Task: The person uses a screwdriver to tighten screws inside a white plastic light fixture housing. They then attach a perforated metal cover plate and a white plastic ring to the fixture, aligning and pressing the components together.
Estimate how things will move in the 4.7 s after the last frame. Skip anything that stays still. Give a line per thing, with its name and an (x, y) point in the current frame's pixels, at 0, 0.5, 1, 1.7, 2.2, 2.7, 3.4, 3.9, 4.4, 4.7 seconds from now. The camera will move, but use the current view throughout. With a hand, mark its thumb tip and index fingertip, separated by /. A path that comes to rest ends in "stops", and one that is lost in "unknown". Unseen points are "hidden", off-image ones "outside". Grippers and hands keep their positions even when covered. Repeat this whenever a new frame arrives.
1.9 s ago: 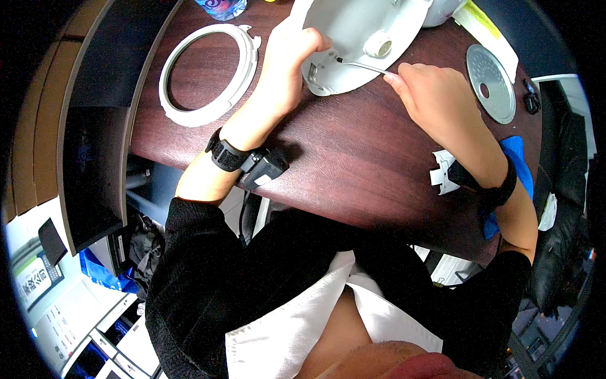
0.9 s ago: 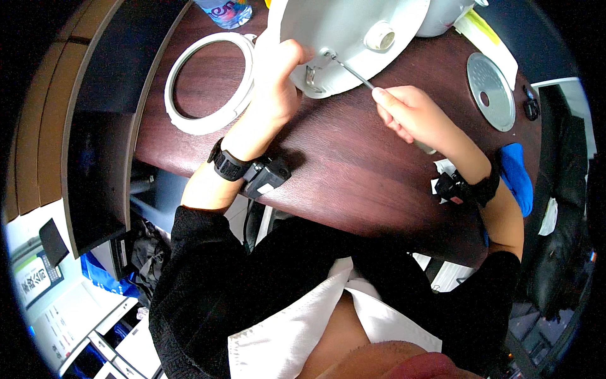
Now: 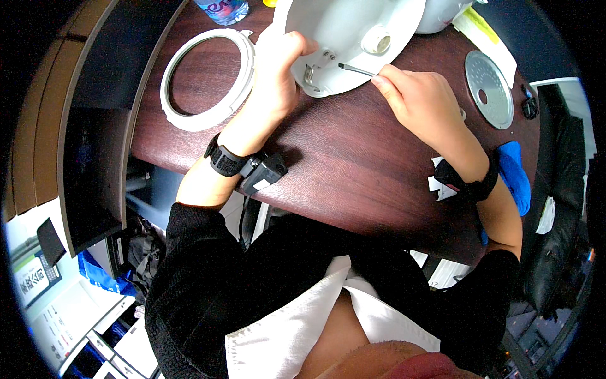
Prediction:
gray-handled screwdriver: (390, 81) (390, 79) (377, 100) (394, 81) (389, 82) (376, 95) (394, 81) (380, 88) (391, 86) (394, 84)
left hand: (287, 42)/(298, 32) (322, 58)/(321, 54) (314, 52)/(320, 44) (303, 47)/(313, 30) (287, 46)/(296, 39) (284, 45)/(297, 34) (305, 46)/(313, 41) (316, 56)/(318, 51) (322, 56)/(323, 54) (318, 61)/(316, 55)
right hand: (375, 82)/(388, 82) (368, 77)/(388, 80) (363, 76)/(373, 102) (370, 78)/(387, 79) (363, 77)/(381, 83) (353, 72)/(370, 101) (369, 75)/(387, 81) (354, 76)/(374, 91) (363, 79)/(385, 87) (361, 79)/(380, 82)

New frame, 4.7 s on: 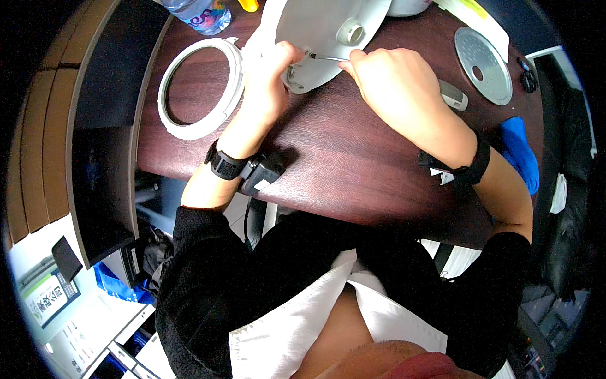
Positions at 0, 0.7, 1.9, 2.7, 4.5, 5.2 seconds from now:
gray-handled screwdriver: (381, 70) (381, 66) (369, 92) (367, 92) (365, 93) (381, 70)
left hand: (298, 57)/(296, 52) (300, 55)/(294, 45) (269, 43)/(274, 48) (294, 63)/(286, 54) (282, 47)/(283, 49) (287, 45)/(290, 44)
right hand: (346, 69)/(367, 69) (348, 65)/(370, 65) (333, 68)/(362, 93) (334, 68)/(361, 94) (327, 72)/(354, 97) (343, 67)/(366, 73)

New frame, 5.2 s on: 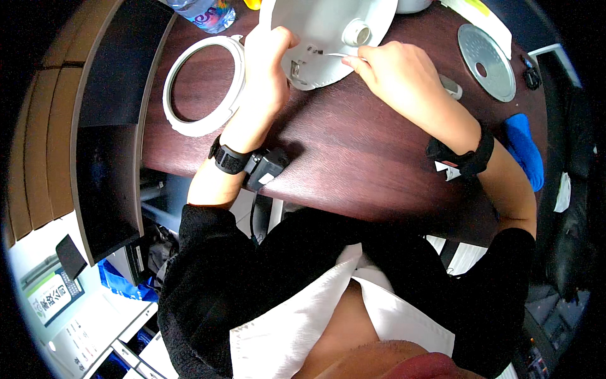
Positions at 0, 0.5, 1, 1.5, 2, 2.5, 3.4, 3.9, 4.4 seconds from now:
white plastic domed housing: (328, 30) (331, 31) (333, 33) (335, 34) (339, 36) (334, 36) (315, 25) (323, 28) (326, 33)
gray-handled screwdriver: (385, 66) (388, 68) (383, 76) (382, 81) (384, 87) (381, 91) (372, 92) (379, 73) (376, 76)
left hand: (293, 42)/(295, 40) (290, 38)/(295, 32) (292, 42)/(294, 28) (286, 40)/(292, 26) (286, 37)/(297, 46) (298, 62)/(297, 50) (271, 37)/(281, 44) (271, 36)/(283, 40) (302, 68)/(299, 57)
right hand: (348, 63)/(371, 69) (349, 68)/(373, 71) (352, 67)/(375, 76) (348, 70)/(375, 88) (349, 69)/(383, 96) (346, 70)/(377, 93) (340, 70)/(364, 95) (349, 63)/(371, 76) (345, 65)/(370, 80)

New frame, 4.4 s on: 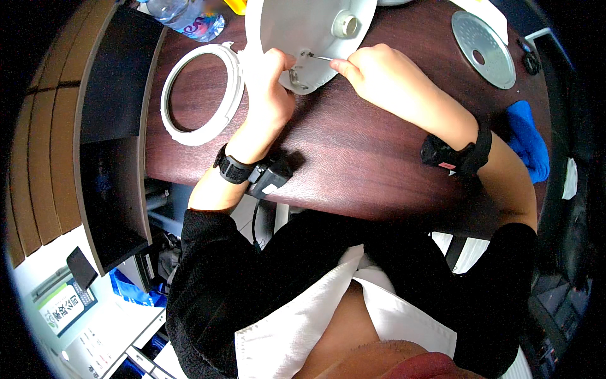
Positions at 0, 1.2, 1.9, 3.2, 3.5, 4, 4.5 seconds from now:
gray-handled screwdriver: (367, 73) (380, 63) (376, 66) (371, 68) (371, 72) (370, 72) (354, 97)
left hand: (291, 71)/(288, 61) (264, 41)/(277, 48) (280, 57)/(279, 49) (280, 52)/(277, 36) (278, 48)/(279, 36) (281, 52)/(281, 40) (277, 52)/(280, 43)
right hand: (335, 65)/(362, 77) (341, 63)/(365, 70) (334, 65)/(360, 71) (330, 65)/(359, 71) (330, 67)/(361, 74) (327, 63)/(358, 74) (320, 63)/(354, 89)

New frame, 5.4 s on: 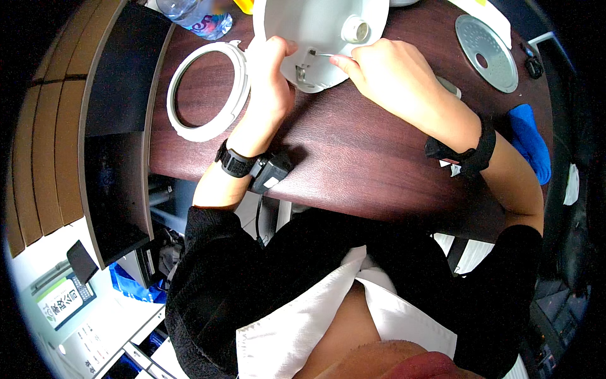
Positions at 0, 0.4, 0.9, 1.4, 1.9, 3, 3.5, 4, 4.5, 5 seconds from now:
white plastic domed housing: (321, 33) (318, 31) (319, 33) (314, 31) (319, 18) (365, 23) (357, 9) (336, 15) (340, 40) (370, 75)
gray-handled screwdriver: (379, 66) (372, 72) (377, 75) (418, 91) (442, 93) stops
perforated metal cover plate: (487, 53) (487, 53) (487, 53) (487, 53) (487, 53) (485, 47) (489, 54) (489, 54) (504, 44) (454, 48)
left hand: (289, 51)/(290, 36) (293, 55)/(294, 51) (290, 47)/(293, 39) (271, 28)/(283, 13) (269, 30)/(276, 17) (328, 73)/(333, 38) (320, 66)/(318, 29) (302, 39)/(319, 22) (304, 23)/(332, 22) (326, 33)/(337, 41)
right hand: (337, 63)/(366, 70) (327, 62)/(358, 80) (340, 69)/(366, 78) (398, 86)/(413, 89) (450, 63)/(455, 70) (502, 51)/(507, 76) (504, 65)/(520, 91) (507, 75)/(515, 88) (553, 76)/(559, 100) (523, 85)/(523, 110)

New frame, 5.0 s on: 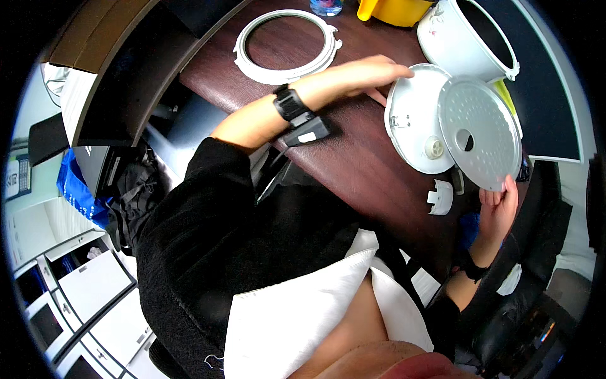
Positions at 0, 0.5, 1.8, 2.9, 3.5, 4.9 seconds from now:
white plastic domed housing: (423, 118) (417, 160) (417, 160) (447, 105) (403, 100) (366, 94)
perforated metal cover plate: (479, 134) (433, 109) (327, 110) (334, 91) (337, 129) (324, 109)
white plastic ring: (287, 45) (286, 47) (338, 100) (339, 98) (340, 136) (319, 117)
left hand: (414, 75)/(408, 82) (252, 46)/(232, 35) (286, 64)/(290, 66) (299, 54)/(296, 51) (356, 40)/(353, 2) (289, 101)/(297, 83)
right hand: (510, 175)/(502, 189) (473, 147)/(467, 161) (360, 170)/(356, 179) (499, 87)/(493, 81) (529, 92)/(469, 36) (383, 85)/(382, 72)

